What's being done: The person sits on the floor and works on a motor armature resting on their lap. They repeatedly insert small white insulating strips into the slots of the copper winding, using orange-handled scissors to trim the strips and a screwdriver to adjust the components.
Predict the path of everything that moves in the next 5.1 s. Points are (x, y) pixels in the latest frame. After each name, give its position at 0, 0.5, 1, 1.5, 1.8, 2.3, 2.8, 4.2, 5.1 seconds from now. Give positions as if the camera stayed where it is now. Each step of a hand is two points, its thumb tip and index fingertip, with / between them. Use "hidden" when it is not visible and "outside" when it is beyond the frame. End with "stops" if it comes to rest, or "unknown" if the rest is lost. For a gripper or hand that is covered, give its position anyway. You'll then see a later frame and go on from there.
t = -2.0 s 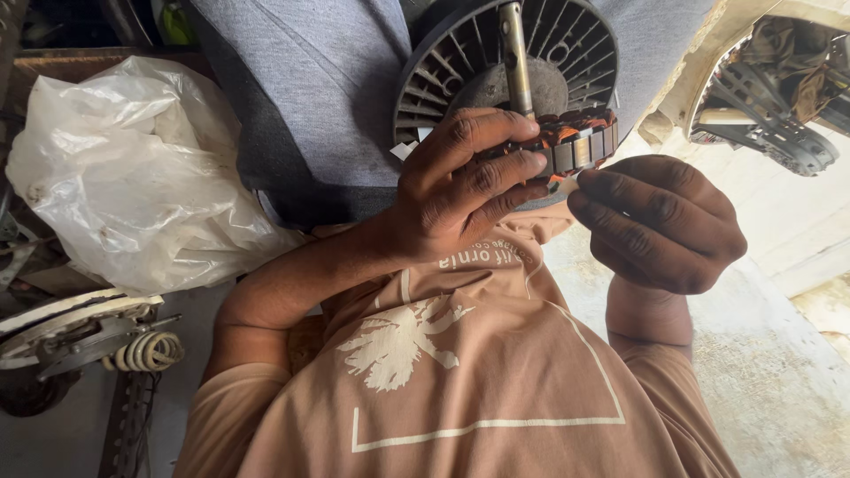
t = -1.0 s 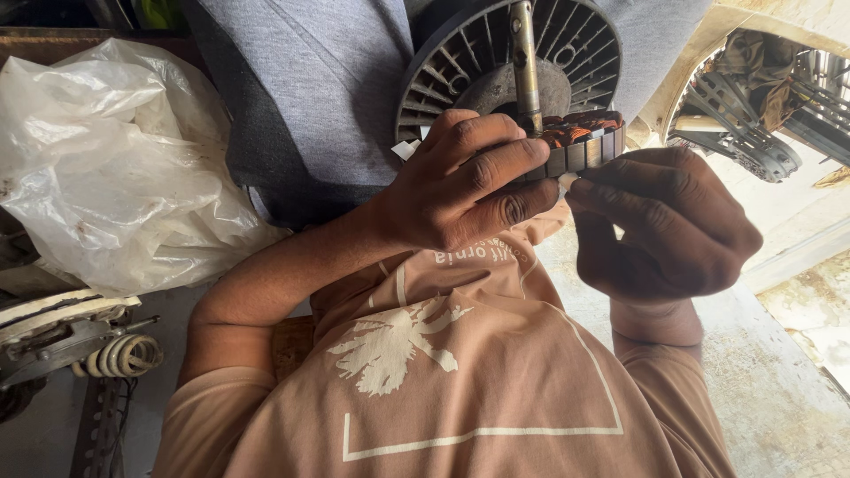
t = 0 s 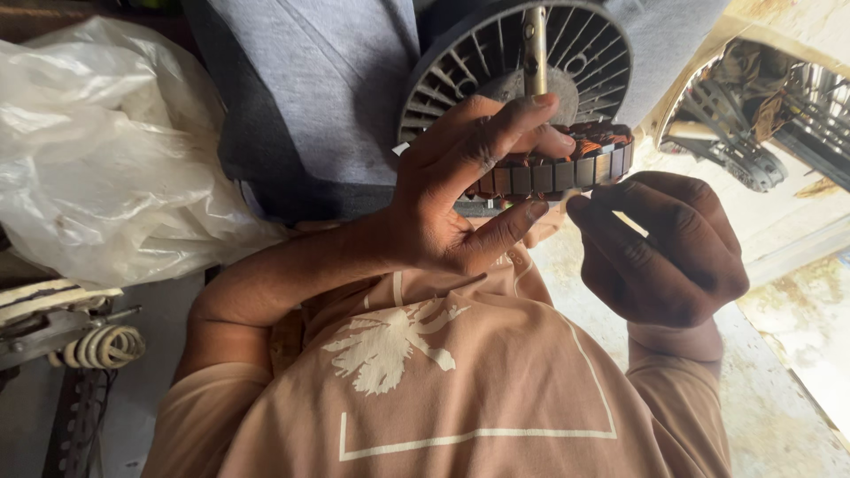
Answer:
copper-wound motor armature: (546, 162) (533, 169) (530, 158) (683, 264) stops
orange-handled scissors: hidden hidden hidden (540, 213) (572, 206) (603, 212) (644, 255) (583, 313) (591, 308)
small white insulating strip: (572, 194) (559, 207) (551, 172) hidden hidden hidden hidden hidden hidden
small white insulating strip: hidden hidden hidden hidden (453, 163) (489, 238) (590, 288) (621, 304) (620, 313)
left hand: (549, 203)/(549, 106) (538, 217)/(524, 126) (542, 196)/(528, 138) (436, 194)/(428, 171) (457, 167)/(454, 147) (491, 230)/(503, 202) (584, 294)/(589, 280) (621, 314)/(606, 304) (619, 322)/(607, 311)
right hand: (581, 187)/(578, 192) (565, 218)/(585, 192) (562, 210)/(592, 192) (614, 192)/(638, 182) (548, 214)/(592, 188) (576, 227)/(617, 193) (592, 291)/(598, 285) (548, 328)/(570, 287) (567, 321)/(583, 296)

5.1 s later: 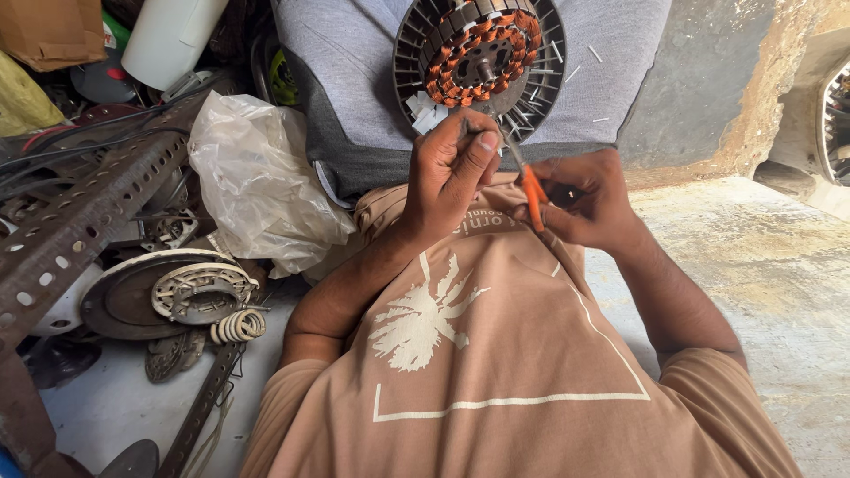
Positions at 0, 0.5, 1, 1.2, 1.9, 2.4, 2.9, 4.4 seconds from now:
orange-handled scissors: (527, 178) (540, 96) (540, 89) stops
small white insulating strip: (498, 135) (479, 141) (510, 152) (513, 157) (520, 173) (522, 178) (508, 157) (523, 170)
left hand: (490, 135)/(497, 144) (473, 142)/(481, 140) (502, 151)/(499, 158) (505, 159)/(499, 164) (517, 175)/(517, 169) (519, 184)/(518, 175) (506, 156)/(510, 156) (517, 168)/(512, 168)
right hand: (525, 206)/(522, 173) (532, 114)/(557, 100) (525, 149)/(526, 141) (524, 148)/(524, 141) (534, 171)/(531, 165) (531, 180)/(530, 173) (524, 144)/(529, 157) (528, 175)/(532, 164)

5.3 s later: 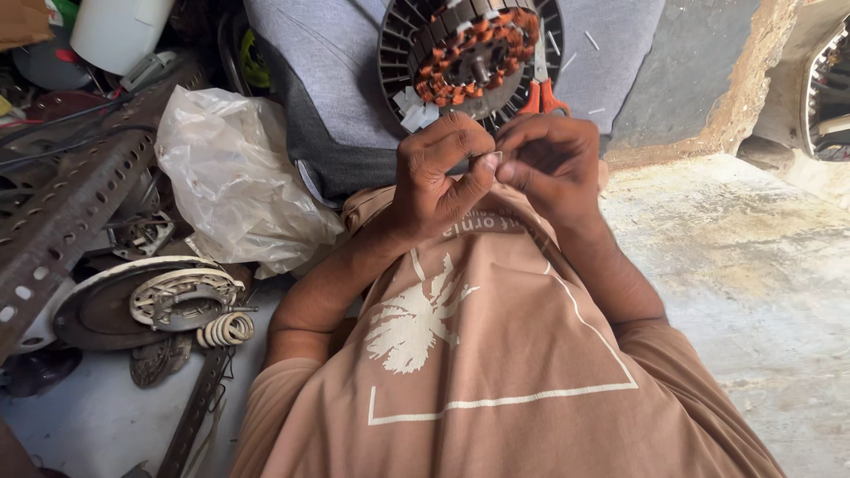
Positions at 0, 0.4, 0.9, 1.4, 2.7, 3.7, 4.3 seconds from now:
copper-wound motor armature: (474, 50) (474, 50) (444, 68) (458, 75) (413, 56) (428, 72) (484, 62)
small white insulating strip: (495, 158) (482, 134) (461, 69) (446, 67) (449, 87) (449, 103) hidden
left hand: (492, 150)/(490, 150) (442, 103)/(400, 63) (448, 103)/(420, 49) (457, 116)/(451, 89) (425, 83)/(381, 6) (442, 96)/(368, 19) (391, 113)/(378, 103)
right hand: (499, 170)/(506, 147) (490, 134)/(494, 130) (465, 58)/(467, 63) (450, 63)/(450, 60) (460, 81)/(452, 78) (466, 95)/(477, 57) (538, 145)/(555, 116)

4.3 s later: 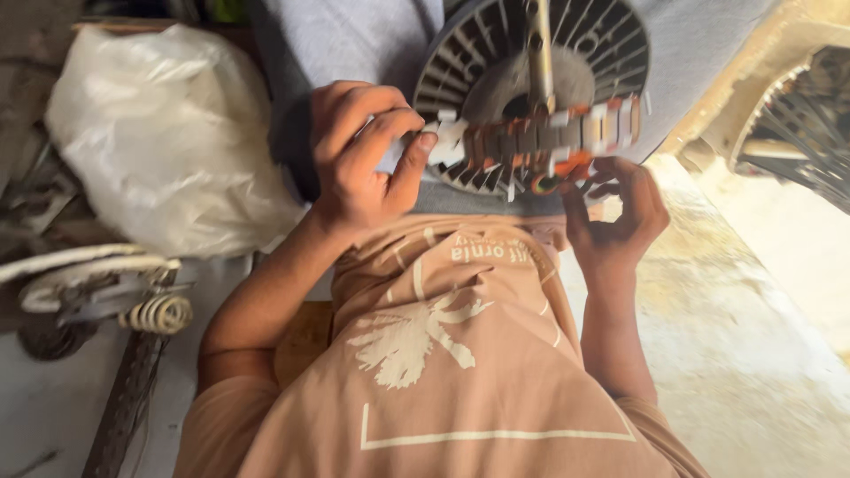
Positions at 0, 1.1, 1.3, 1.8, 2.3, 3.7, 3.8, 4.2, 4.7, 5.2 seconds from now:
orange-handled scissors: (563, 167) (604, 158) (607, 160) (556, 189) (556, 185) (532, 227) (533, 224) (538, 238) (613, 149) (588, 146)
small white insulating strip: hidden hidden hidden hidden (478, 165) (548, 198) (548, 198) (552, 206) (527, 192) (534, 203)
left hand: (430, 138)/(418, 123) (472, 170)/(460, 150) (474, 169)/(464, 154) (482, 174)/(462, 172) (482, 169)/(470, 158) (541, 208)/(541, 194) (541, 210)/(541, 194) (542, 217)/(543, 201) (516, 198)/(528, 191) (529, 205)/(533, 189)
right hand: (566, 187)/(597, 166) (582, 186)/(609, 162) (587, 188)/(615, 162) (556, 230)/(578, 199) (554, 224)/(578, 193) (519, 265)/(525, 226) (519, 259)/(530, 221) (521, 281)/(528, 239) (594, 174)/(629, 174) (575, 186)/(590, 182)

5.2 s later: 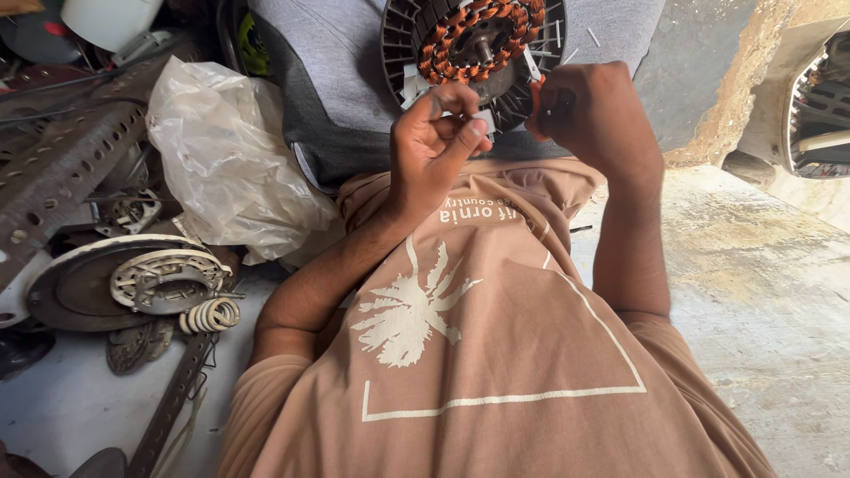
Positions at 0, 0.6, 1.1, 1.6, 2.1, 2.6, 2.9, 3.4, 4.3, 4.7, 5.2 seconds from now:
copper-wound motor armature: (479, 33) (479, 33) (479, 33) (479, 33) (479, 33) (479, 33) (479, 33) (479, 33) (443, 54) (458, 70) (462, 69)
small white insulating strip: (483, 122) (518, 142) (523, 144) (521, 149) (528, 146) (526, 147) (523, 148) (511, 135) (478, 58) (471, 65) (470, 70)
left hand: (479, 124)/(479, 109) (510, 141)/(494, 129) (521, 150)/(496, 151) (509, 147)/(507, 134) (526, 155)/(516, 144) (520, 141)/(516, 142) (522, 147)/(515, 143) (503, 126)/(505, 125) (458, 90)/(430, 21) (455, 103)/(457, 88) (456, 104)/(462, 93)
right hand: (532, 118)/(544, 109) (535, 142)/(529, 136) (530, 144)/(528, 138) (511, 157)/(527, 149) (530, 152)/(534, 135) (533, 151)/(536, 138) (531, 149)/(530, 140) (508, 146)/(518, 125) (484, 53)/(492, 55) (476, 63)/(479, 56) (481, 61)/(481, 61)

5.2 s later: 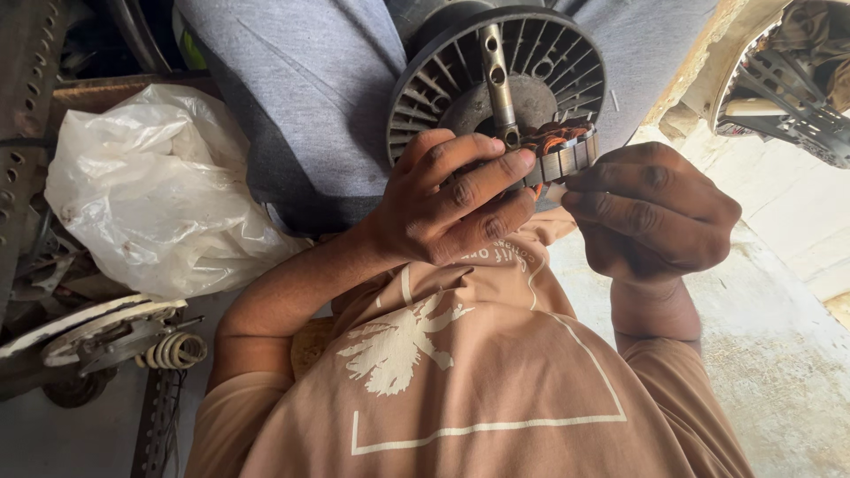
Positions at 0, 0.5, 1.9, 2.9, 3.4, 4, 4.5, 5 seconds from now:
copper-wound motor armature: (526, 155) (527, 155) (498, 146) (569, 159) stops
orange-handled scissors: (538, 191) (538, 191) (538, 191) (538, 191) (626, 213) (556, 283) (563, 296) (638, 253)
small white insulating strip: (555, 193) (547, 192) (522, 191) hidden hidden hidden hidden hidden
small white insulating strip: hidden hidden hidden hidden (461, 159) (540, 229) (551, 254) (550, 245)
left hand: (519, 209)/(530, 199) (525, 211)/(533, 199) (518, 197)/(474, 85) (416, 182)/(398, 174) (480, 179)/(471, 173) (535, 236)/(533, 209) (545, 256)/(546, 235) (539, 249)/(550, 237)
right hand: (569, 180)/(575, 193) (561, 173)/(562, 186) (536, 187)/(553, 162) (621, 162)/(631, 149) (573, 194)/(628, 151) (526, 281)/(534, 237) (533, 289)/(540, 244) (589, 223)/(628, 194)

